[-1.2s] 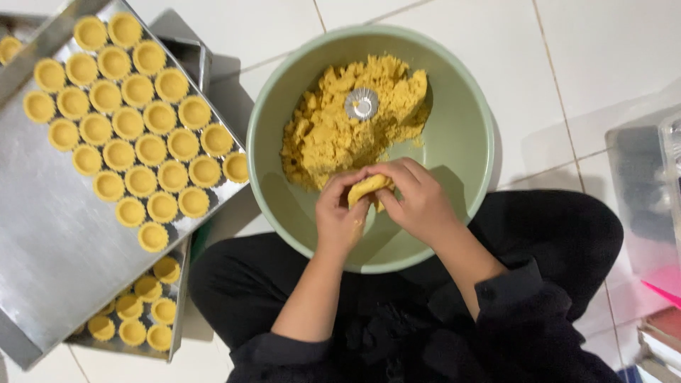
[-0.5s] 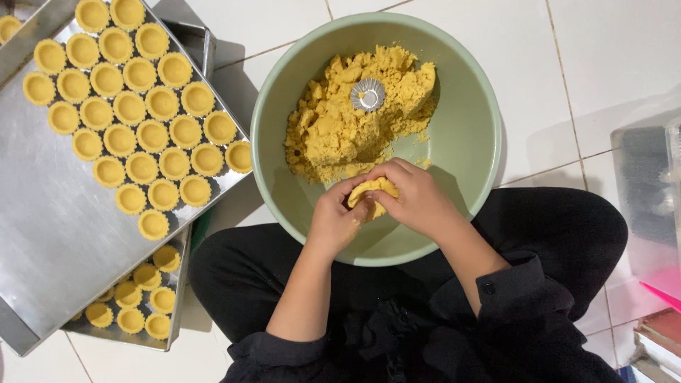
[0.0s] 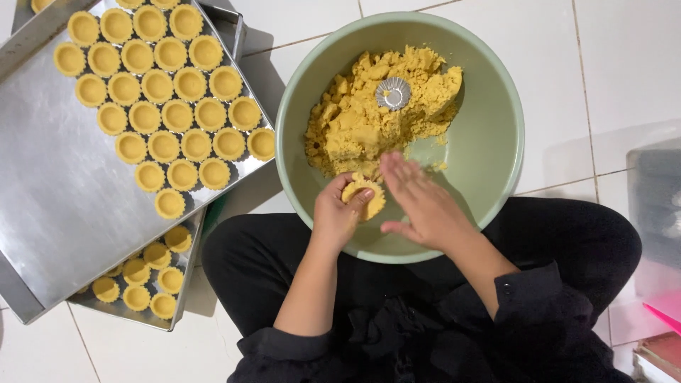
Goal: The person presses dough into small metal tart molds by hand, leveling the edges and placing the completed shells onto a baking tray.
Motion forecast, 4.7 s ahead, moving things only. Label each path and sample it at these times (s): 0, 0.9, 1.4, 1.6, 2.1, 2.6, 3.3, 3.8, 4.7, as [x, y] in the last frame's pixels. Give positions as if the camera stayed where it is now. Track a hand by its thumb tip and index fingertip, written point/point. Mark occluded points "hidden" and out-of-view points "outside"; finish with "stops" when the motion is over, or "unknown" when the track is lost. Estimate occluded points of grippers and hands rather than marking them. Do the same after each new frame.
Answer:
small fluted tart mold lined with dough: [364, 199] [376, 193] [377, 189] [380, 188] [377, 190] [382, 189] [383, 189] [381, 188] [368, 184]
left hand: [370, 190]/[363, 173] [395, 189]/[394, 177] [386, 176]/[384, 167] [388, 182]/[385, 169] [388, 179]/[381, 168] [391, 182]/[381, 170] [392, 182]/[380, 172] [390, 180]/[376, 167] [373, 173]/[364, 166]
right hand: [376, 230]/[379, 166] [377, 267]/[381, 223] [380, 248]/[377, 194] [380, 285]/[361, 237] [376, 253]/[388, 217] [379, 225]/[388, 144] [383, 233]/[393, 144] [382, 247]/[389, 156] [384, 237]/[384, 158]

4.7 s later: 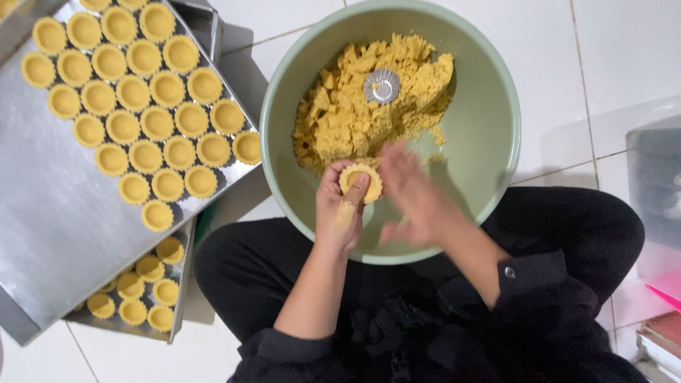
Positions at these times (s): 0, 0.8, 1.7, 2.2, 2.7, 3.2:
small fluted tart mold lined with dough: [361, 184] [355, 182] [385, 190] stops
left hand: [365, 173]/[356, 166] [357, 173]/[355, 161] [376, 193]/[377, 158] [377, 200]/[385, 159] [372, 198]/[372, 157] [371, 199]/[377, 159]
right hand: [380, 240]/[376, 158] [366, 299]/[334, 241] [384, 181]/[381, 170] [376, 190]/[376, 178] stops

